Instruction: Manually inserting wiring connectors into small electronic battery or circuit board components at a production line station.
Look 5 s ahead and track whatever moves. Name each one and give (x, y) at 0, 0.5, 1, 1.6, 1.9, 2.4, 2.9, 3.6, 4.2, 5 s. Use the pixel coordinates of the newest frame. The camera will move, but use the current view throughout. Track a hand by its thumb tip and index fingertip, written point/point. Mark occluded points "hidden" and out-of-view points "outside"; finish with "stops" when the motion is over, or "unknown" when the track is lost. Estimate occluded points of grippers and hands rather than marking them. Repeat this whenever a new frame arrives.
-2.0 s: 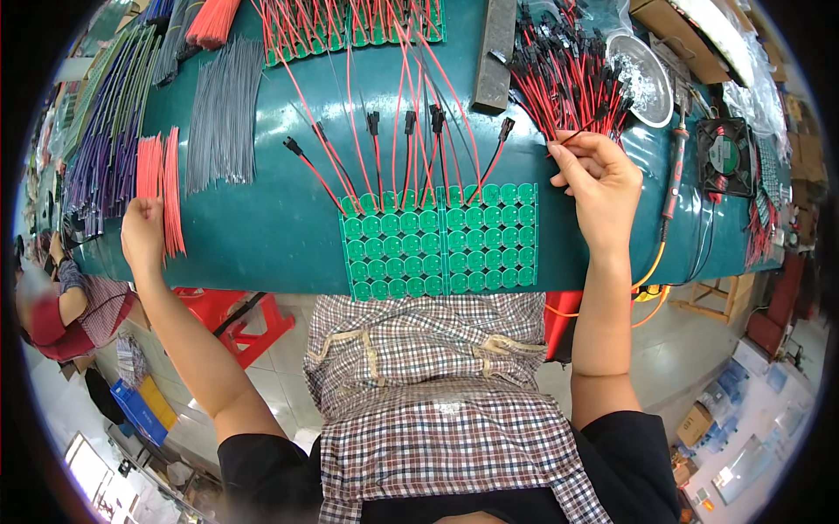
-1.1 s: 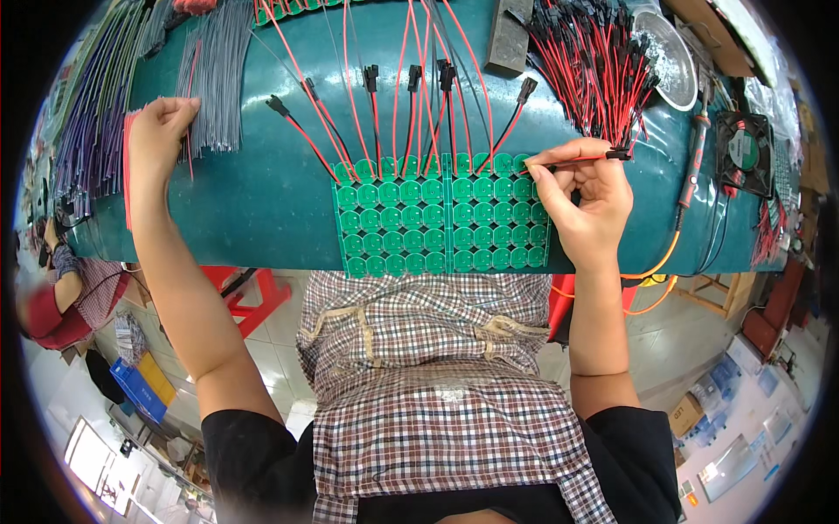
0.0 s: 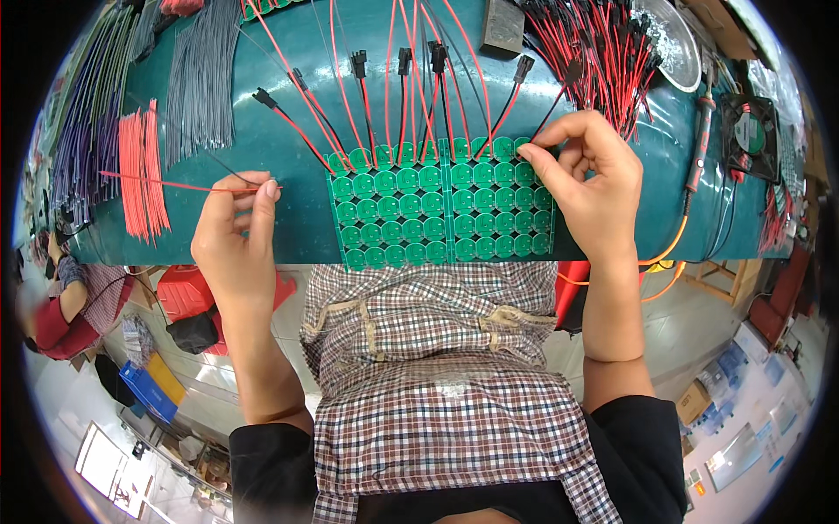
red-black lead with black plug: (553, 105) (528, 95) stops
red-black lead with black plug: hidden hidden hidden (663, 113) (675, 126) (664, 126) (642, 139) (587, 145) (575, 124) (598, 152)
single red wire: (184, 185) (417, 220) (438, 211) (450, 226) (473, 207) (429, 158) (435, 34) (473, 71) stops
single gray wire: (229, 169) (415, 260) (425, 243) (460, 241) (445, 229) (434, 154) (459, 20) (453, 85) stops
left hand: (267, 185)/(260, 179) (501, 180)/(496, 173) (506, 165)/(502, 155) (506, 161)/(505, 155) (508, 161)/(509, 153) (514, 160)/(508, 148) (516, 155)/(509, 143) (175, 126)/(170, 129) (133, 190)/(135, 197) (194, 98)/(191, 104)
right hand: (533, 152)/(548, 135) (589, 102)/(596, 95) (614, 89)/(618, 86) (642, 116)/(644, 106) (643, 128)/(647, 118) (626, 137)/(632, 128) (603, 144)/(611, 141) (548, 152)/(564, 153) (552, 141)/(561, 128) (550, 156)/(563, 153)

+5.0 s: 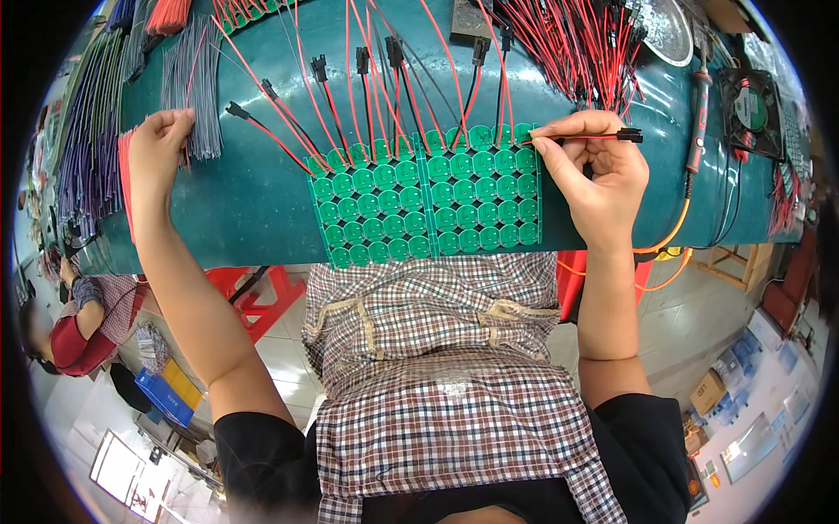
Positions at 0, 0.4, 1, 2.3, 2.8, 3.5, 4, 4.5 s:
red-black lead with black plug: (586, 135) (586, 140) (580, 145) (542, 87) stops
single red wire: (191, 85) (190, 86) (149, 125) (430, 208) (421, 217) (429, 235) (447, 236) (552, 211)
single gray wire: hidden hidden hidden (413, 192) (413, 196) (421, 215) (447, 210) (506, 169)
left hand: (187, 111)/(186, 116) (189, 106)/(188, 118) (170, 128)/(174, 130) (509, 150)/(507, 142) (508, 153)/(504, 145) (512, 154)/(510, 149) (511, 149)/(515, 138) (513, 147)/(518, 137)
right hand: (539, 143)/(552, 139) (539, 142)/(551, 133) (535, 146)/(546, 134) (608, 121)/(598, 109) (604, 108)/(614, 110) (615, 100)/(632, 105) (615, 98)/(630, 104) (617, 89)/(631, 95)

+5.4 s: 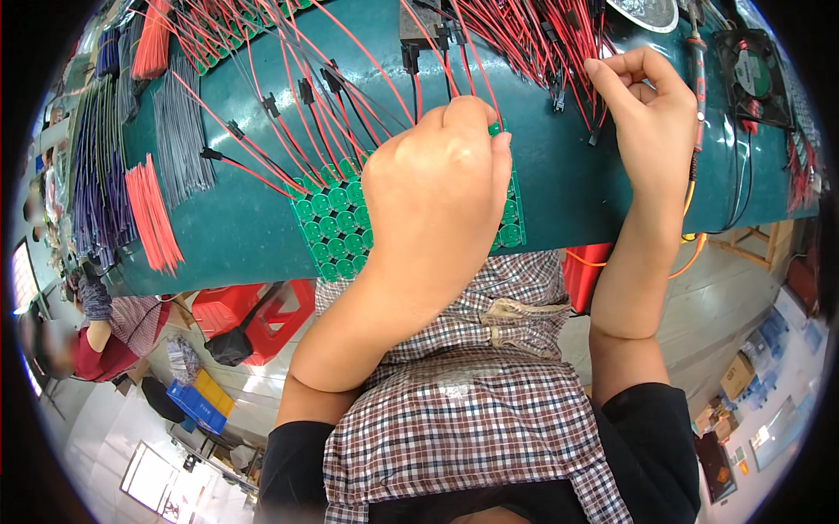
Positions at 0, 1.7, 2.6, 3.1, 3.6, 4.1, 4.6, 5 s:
red-black lead with black plug: hidden (444, 211) (372, 196) (374, 198) (374, 200) (343, 165) (317, 155) (302, 160)
single red wire: hidden hidden hidden (232, 169) (235, 230) (252, 260) (278, 255) (287, 251)
single gray wire: hidden hidden hidden hidden (264, 216) (252, 241) (266, 240) (270, 236)
left hand: (495, 139)/(481, 130) (154, 222)/(153, 229) (204, 136)/(208, 149) (200, 169)/(203, 163) (295, 208)/(289, 204) (306, 219)/(301, 210) (343, 219)/(331, 213) (346, 211)/(340, 203)
right hand: (588, 61)/(602, 70) (444, 194)/(442, 183) (378, 192)/(377, 181) (379, 190)/(377, 184) (375, 193)/(372, 186) (365, 188)/(367, 167) (380, 191)/(350, 184) (422, 188)/(376, 181)

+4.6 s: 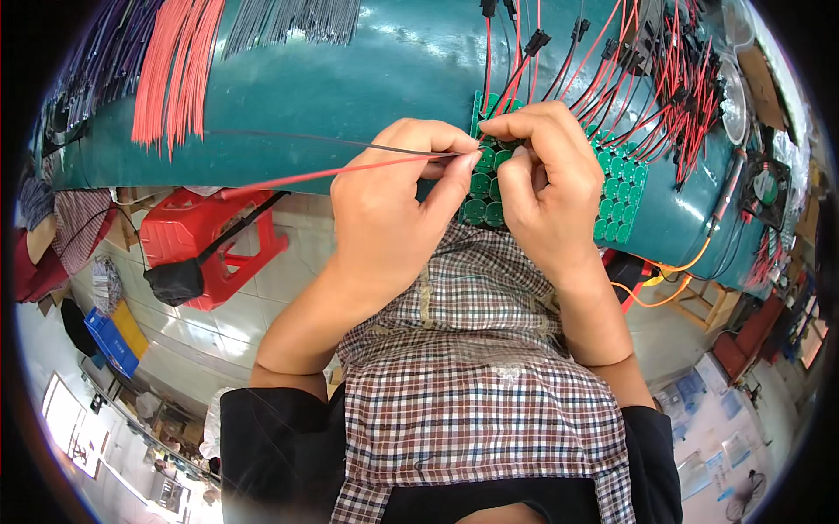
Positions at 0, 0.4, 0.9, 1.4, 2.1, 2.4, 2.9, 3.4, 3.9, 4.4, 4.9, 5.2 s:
red-black lead with black plug: (513, 79) (493, 72) stops
red-black lead with black plug: hidden hidden hidden hidden hidden hidden (703, 166) (640, 226) (564, 134) (568, 142) (570, 154) (567, 151)
single red wire: (341, 170) (354, 170) (361, 198) (359, 208) (415, 24) (447, 56) (421, 25) (479, 48) stops
single gray wire: (343, 143) (348, 141) (345, 160) (341, 171) (439, 35) hidden hidden hidden hidden hidden hidden hidden
left hand: (469, 158)/(465, 145) (467, 151)/(469, 140) (466, 151)/(464, 142) (460, 149)/(460, 142) (476, 135)/(462, 139) (473, 135)/(465, 136) (470, 142)/(459, 141) (369, 101)/(353, 99) (155, 91)/(149, 101) (147, 78)/(137, 89) outside outside
right hand: (515, 147)/(499, 126) (576, 166)/(554, 139) (705, 178)/(705, 155) (676, 138)/(681, 142) (696, 130)/(694, 134) (702, 144)/(704, 141) (681, 171)/(681, 162) (592, 199)/(599, 181) (524, 144)/(526, 137) stops

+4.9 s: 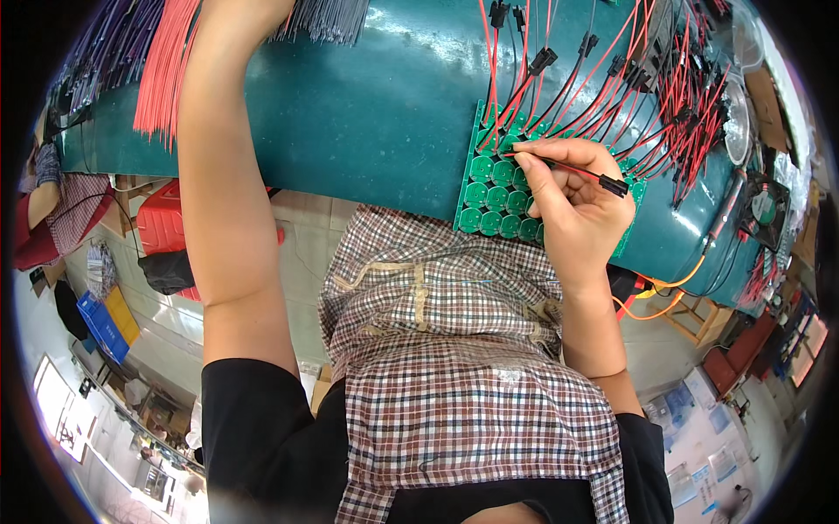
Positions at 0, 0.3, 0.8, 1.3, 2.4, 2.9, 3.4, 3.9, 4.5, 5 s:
red-black lead with black plug: (572, 168) (569, 164) (572, 157) (564, 143) (526, 89) stops
red-black lead with black plug: hidden hidden hidden hidden hidden hidden hidden (721, 173) (710, 197) (635, 182)
single red wire: hidden hidden (325, 33) (328, 106) (404, 239) (415, 261) (419, 249) (410, 103) (468, 54) (489, 72)
single gray wire: hidden hidden hidden (425, 138) (404, 266) (416, 265) (420, 262) (470, 132) hidden hidden
left hand: outside outside outside (392, 125)/(390, 115) (485, 166)/(488, 158) (480, 166)/(486, 161) (482, 163)/(488, 162) (509, 158)/(490, 161) (507, 147)/(492, 148) (259, 45)/(235, 57)
right hand: (524, 154)/(535, 147) (522, 156)/(533, 150) (521, 157)/(534, 144) (518, 153)/(544, 119) (598, 170)/(587, 150) (711, 181)/(711, 165) (679, 144)/(687, 151) (714, 164)/(715, 171) (684, 178)/(685, 171) (588, 174)/(585, 156)

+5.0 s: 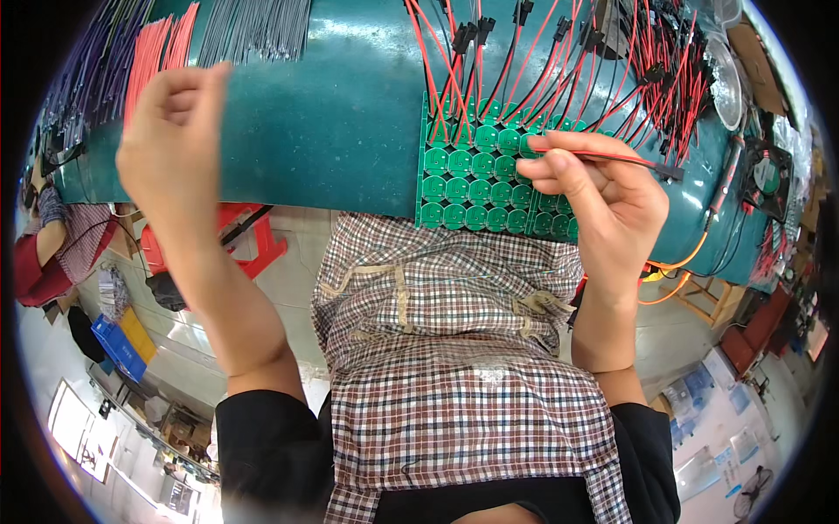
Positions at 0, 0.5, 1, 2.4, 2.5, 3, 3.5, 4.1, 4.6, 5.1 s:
red-black lead with black plug: (610, 157) (569, 156) (561, 144) (525, 136) (517, 136) (517, 95) (506, 85) stops
red-black lead with black plug: hidden hidden hidden hidden hidden hidden hidden hidden (687, 105) (698, 135)
single red wire: hidden hidden hidden (250, 70) (249, 84) (249, 159) (373, 249) (375, 256) (384, 264) (461, 163)
single gray wire: hidden hidden hidden (247, 30) (264, 46) (293, 154) (373, 219) (354, 224) (362, 223) (371, 175)
left hand: (213, 77)/(195, 90) (143, 102)/(138, 112) (135, 99)/(126, 108) (246, 49)/(251, 41) (284, 76)/(286, 69) (358, 151)/(349, 140) (469, 169)/(466, 160) (462, 164)/(463, 156) (464, 161)/(464, 156) (475, 156)/(473, 151)
right hand: (557, 155)/(553, 135) (510, 153)/(520, 139) (507, 149)/(516, 144) (509, 144)/(507, 107) (512, 141)/(504, 104) (498, 143)/(525, 104) (554, 151)/(535, 134) (664, 117)/(677, 117) (679, 123)/(684, 125) (692, 155)/(691, 154)

